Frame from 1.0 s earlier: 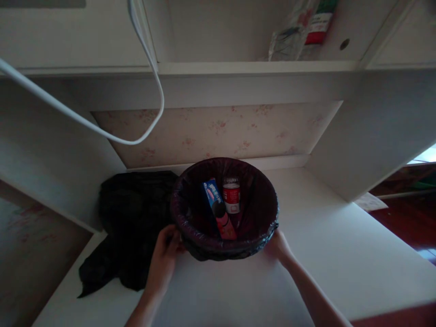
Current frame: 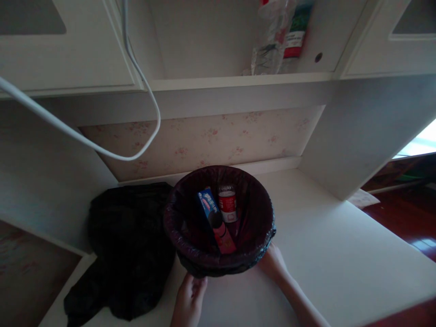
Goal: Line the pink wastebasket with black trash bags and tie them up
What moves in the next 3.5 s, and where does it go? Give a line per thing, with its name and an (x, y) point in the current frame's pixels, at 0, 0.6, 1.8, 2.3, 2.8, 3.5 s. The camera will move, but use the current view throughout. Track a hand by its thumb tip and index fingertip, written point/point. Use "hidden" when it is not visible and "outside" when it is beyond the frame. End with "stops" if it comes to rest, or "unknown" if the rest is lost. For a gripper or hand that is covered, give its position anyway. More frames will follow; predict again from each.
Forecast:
black trash bag with rubbish: (219, 221) (220, 220) (224, 216) (220, 214) (222, 216) (228, 217)
left hand: (206, 275)/(206, 277) (187, 253)/(185, 244) (177, 224)/(170, 204) (175, 189)/(173, 179) (159, 187)/(150, 175) (164, 227)/(169, 215)
right hand: (253, 247)/(246, 233) (251, 243)/(247, 239) (264, 193)/(259, 181) (247, 167)/(244, 157) (268, 171)/(273, 163) (286, 205)/(277, 202)

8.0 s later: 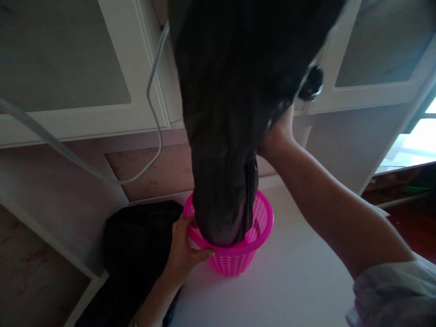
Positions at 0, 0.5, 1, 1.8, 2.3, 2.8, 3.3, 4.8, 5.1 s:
black trash bag with rubbish: hidden hidden (241, 293) (235, 259) (230, 249) (232, 250) (231, 252) (238, 279) (240, 288)
pink mesh wastebasket: (230, 243) (215, 205) (216, 200) stops
left hand: (213, 253)/(197, 216) (211, 216)/(198, 204) unknown

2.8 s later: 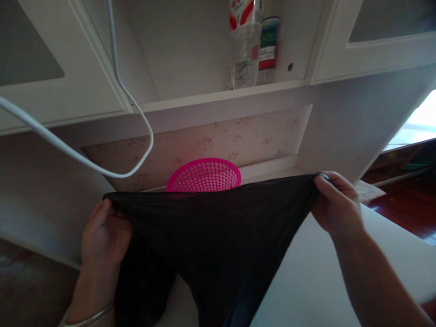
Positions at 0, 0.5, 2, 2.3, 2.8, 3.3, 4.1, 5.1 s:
black trash bag with rubbish: (221, 245) (216, 253) (224, 281) (225, 290) (220, 302) (223, 292) (223, 296) (233, 292)
left hand: (113, 200)/(109, 201) (131, 217)/(138, 205) (208, 235)/(204, 230) (215, 243)/(218, 245) (241, 275)/(243, 258) (237, 271)/(236, 268) (227, 261)/(223, 263) (230, 283)/(242, 279)

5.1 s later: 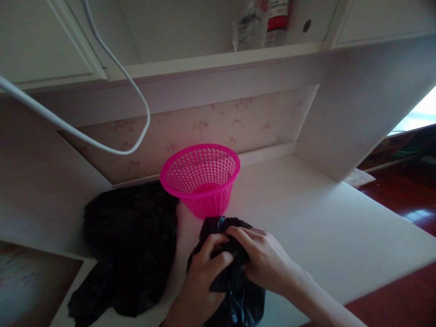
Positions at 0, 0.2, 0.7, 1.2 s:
left hand: (229, 268)/(241, 265) (220, 284)/(241, 275) (210, 277)/(227, 276) (222, 311)/(227, 308)
right hand: (245, 260)/(226, 241) (234, 251)/(221, 232) (236, 252)/(227, 235) (242, 195)/(243, 197)

